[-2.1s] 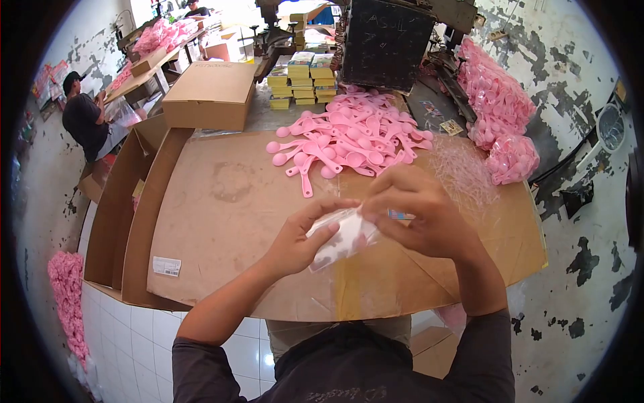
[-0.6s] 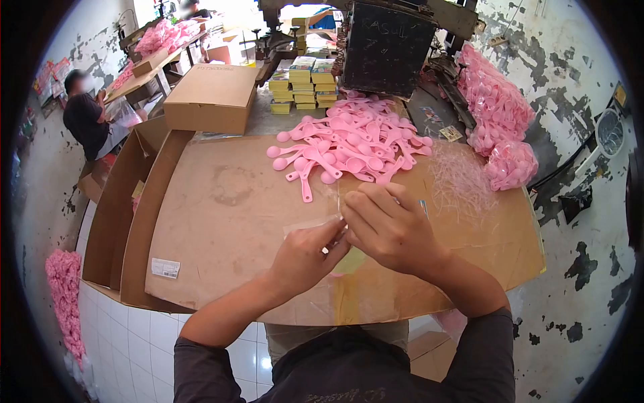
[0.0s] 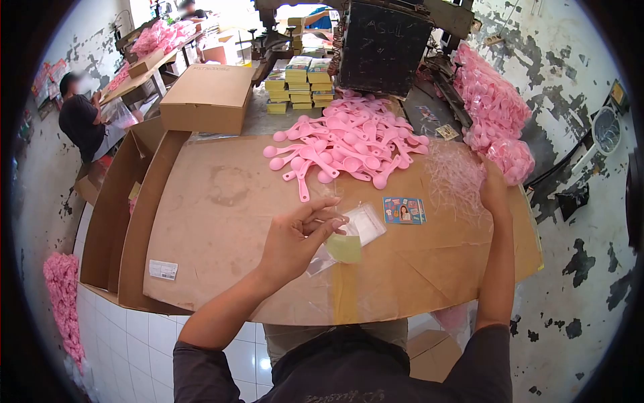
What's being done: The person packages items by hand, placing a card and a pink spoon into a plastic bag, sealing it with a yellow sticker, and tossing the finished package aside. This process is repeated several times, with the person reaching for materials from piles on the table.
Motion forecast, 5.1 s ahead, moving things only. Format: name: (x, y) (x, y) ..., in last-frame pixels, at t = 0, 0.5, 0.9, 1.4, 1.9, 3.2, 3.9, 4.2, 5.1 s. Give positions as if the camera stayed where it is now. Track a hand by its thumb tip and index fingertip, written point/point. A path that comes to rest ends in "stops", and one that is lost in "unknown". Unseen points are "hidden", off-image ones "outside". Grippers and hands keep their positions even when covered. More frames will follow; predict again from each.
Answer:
clear plastic bag: (342, 240) (348, 240) (354, 239) (358, 236) (355, 241) (325, 204) hidden hidden hidden
blue picture card with yellow back: (344, 249) (348, 244) (356, 244) (359, 240) (355, 244) (325, 204) hidden hidden hidden
pink plastic spoon: hidden (351, 265) (364, 263) (361, 266) (359, 268) (336, 238) hidden hidden hidden
blue picture card with yellow back: (404, 211) (404, 211) (404, 211) (404, 211) (404, 211) (404, 211) (408, 205) (403, 201) (389, 203)
left hand: (333, 219)/(337, 202) (331, 214)/(337, 197) (334, 212)/(342, 205) (344, 216)/(350, 203) (334, 226)/(343, 215) (316, 214)/(320, 202) (337, 222)/(333, 212) (330, 223)/(328, 214) (343, 223)/(344, 227)
right hand: (484, 172)/(483, 157) (363, 228)/(354, 213) (364, 231)/(358, 222) (370, 228)/(363, 218) (374, 219)/(366, 212) (383, 206)/(378, 192) (410, 206)/(412, 195) (405, 205)/(405, 198) (389, 209)/(388, 192)

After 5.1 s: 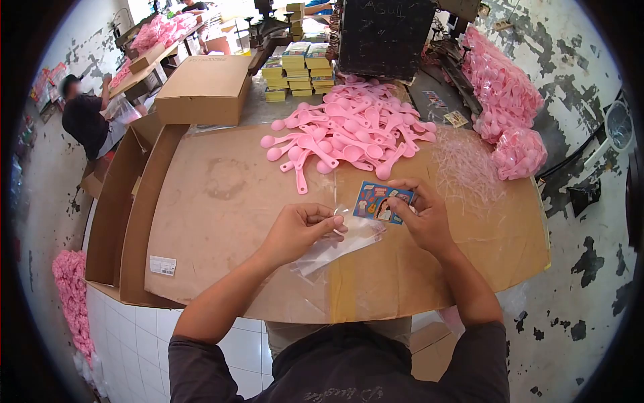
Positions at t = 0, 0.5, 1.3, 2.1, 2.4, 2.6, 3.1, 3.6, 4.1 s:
clear plastic bag: (332, 240) (341, 233) (333, 239) (336, 258) (353, 233) (354, 242) (343, 261) (342, 247) (350, 242)
blue picture card with yellow back: (382, 203) (347, 231) (327, 241) (332, 277) (346, 250) (346, 261) (335, 277) (335, 264) (348, 252)
pink plastic spoon: (389, 164) (389, 164) (373, 206) (336, 268) (359, 227) hidden hidden hidden hidden
left hand: (339, 218)/(342, 222) (344, 224)/(348, 221) (338, 220)/(342, 214) (338, 238)/(355, 223) (337, 242)/(349, 208) (347, 238)/(352, 205) (344, 242)/(348, 211) (337, 229)/(343, 203) (337, 220)/(343, 203)
right hand: (390, 203)/(389, 184) (372, 224)/(366, 211) (400, 207)/(387, 196) (359, 247)/(354, 240) (376, 221)/(369, 215) (366, 221)/(367, 213) (353, 219)/(349, 208) (480, 159)/(475, 151) (383, 229)/(377, 202)

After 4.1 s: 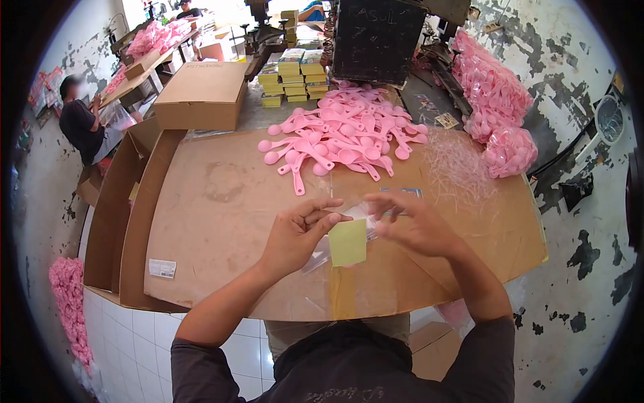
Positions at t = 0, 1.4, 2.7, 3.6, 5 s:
clear plastic bag: hidden hidden (341, 234) (335, 232) (328, 229)
blue picture card with yellow back: (404, 196) hidden (403, 199) (380, 194) (320, 230)
left hand: (335, 217)/(340, 201) (333, 221)/(342, 210) (337, 220)/(329, 209) (339, 214)/(331, 193) (328, 209)/(332, 201)
right hand: (379, 224)/(372, 200) (371, 216)/(363, 208) (410, 198)/(410, 183) (393, 193)/(390, 183) (425, 144)/(420, 131)

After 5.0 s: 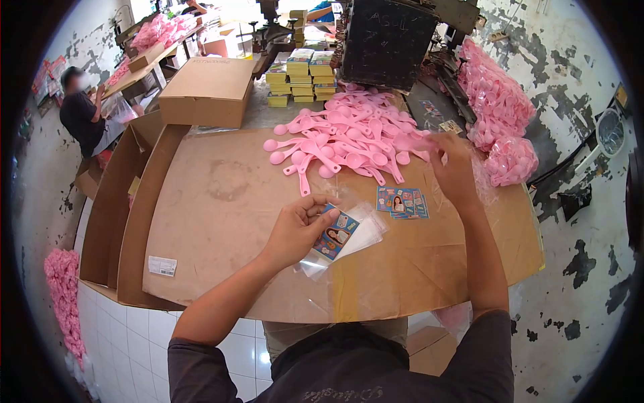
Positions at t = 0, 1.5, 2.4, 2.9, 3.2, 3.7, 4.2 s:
clear plastic bag: (335, 232) (362, 238) (345, 235) (350, 239) (356, 239) stops
blue picture card with yellow back: (334, 234) (363, 247) (343, 246) (350, 245) (356, 241) stops
pink plastic spoon: (415, 142) hidden (343, 268) (349, 268) (355, 262) (360, 268) (359, 268)
left hand: (336, 212)/(340, 204) (350, 230)/(358, 212) (336, 219)/(338, 195) (337, 213)/(339, 193) (343, 220)/(348, 200) (340, 229)/(350, 219) (340, 225)/(350, 216)
right hand: (432, 151)/(428, 138) (369, 216)/(370, 209) (475, 172)/(470, 168) (392, 220)/(385, 201) (368, 228)/(360, 215) (382, 223)/(373, 218) (377, 225)/(368, 209)

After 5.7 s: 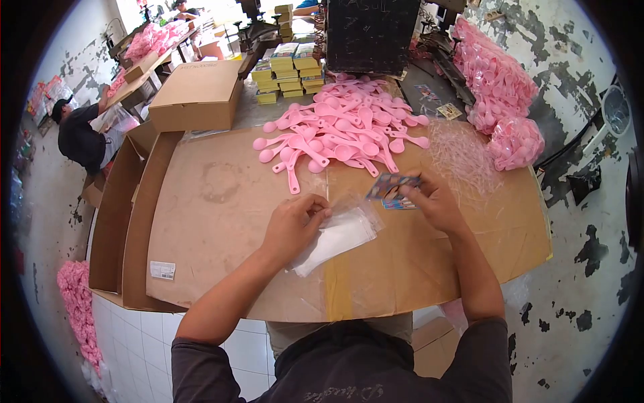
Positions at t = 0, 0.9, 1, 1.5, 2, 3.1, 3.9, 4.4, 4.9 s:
clear plastic bag: (334, 236) (314, 221) (312, 228) (332, 241) (325, 242) (324, 241) (325, 246) (323, 233) (325, 249)
blue picture card with yellow back: (392, 186) (366, 205) (369, 201) (356, 225) (324, 245) (323, 243) (319, 254) (322, 257) (325, 261)
pink plastic spoon: (415, 140) (415, 140) (415, 140) (415, 140) (415, 140) (400, 143) (321, 252) (343, 223) (337, 222)
left hand: (327, 213)/(324, 205) (309, 202)/(316, 203) (314, 203)/(318, 207) (335, 231)/(337, 228) (329, 219)/(334, 218) (325, 217)/(329, 212) (325, 218)/(336, 213) (326, 237)/(332, 200) (324, 226)/(329, 194)
right hand: (400, 194)/(397, 185) (377, 205)/(373, 191) (379, 201)/(377, 183) (366, 217)/(363, 195) (383, 182)/(376, 183) (409, 132)/(405, 111) (362, 203)/(350, 183) (359, 213)/(355, 205) (351, 189)/(346, 176)

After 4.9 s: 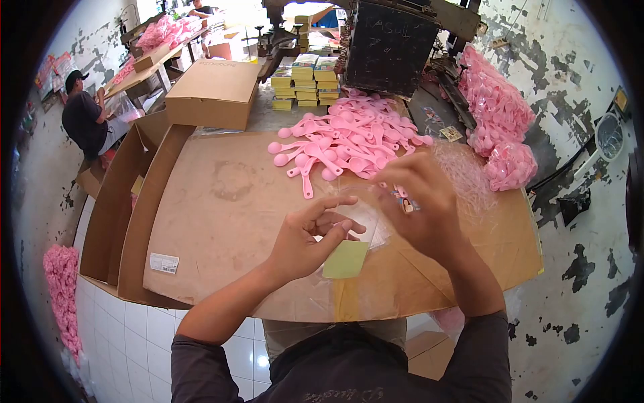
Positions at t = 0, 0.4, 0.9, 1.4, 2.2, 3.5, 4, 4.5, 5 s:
clear plastic bag: (346, 248) (347, 256) (346, 235) (351, 237) (356, 240) (356, 231) (135, 129) hidden hidden
blue picture card with yellow back: (345, 259) (346, 265) (346, 243) (351, 246) (355, 247) (357, 238) (134, 131) hidden hidden
clear plastic bag: hidden hidden hidden hidden hidden hidden (338, 241) (342, 241) (323, 226)
blue picture card with yellow back: (404, 200) (404, 200) (404, 200) (404, 200) (404, 200) (404, 200) (404, 200) (424, 201) (391, 219)
left hand: (347, 227)/(353, 198) (350, 240)/(356, 203) (339, 214)/(347, 198) (344, 215)/(352, 209) (341, 214)/(349, 207) (342, 210)/(344, 191) (163, 150)/(174, 133) (339, 218)/(334, 210) (333, 201)/(333, 195)
right hand: (380, 193)/(379, 180) (363, 210)/(364, 196) (483, 173)/(479, 162) (368, 230)/(361, 210) (378, 215)/(371, 210) (373, 231)/(371, 194) (415, 200)/(417, 182) (419, 202)/(419, 189) (386, 222)/(381, 211)

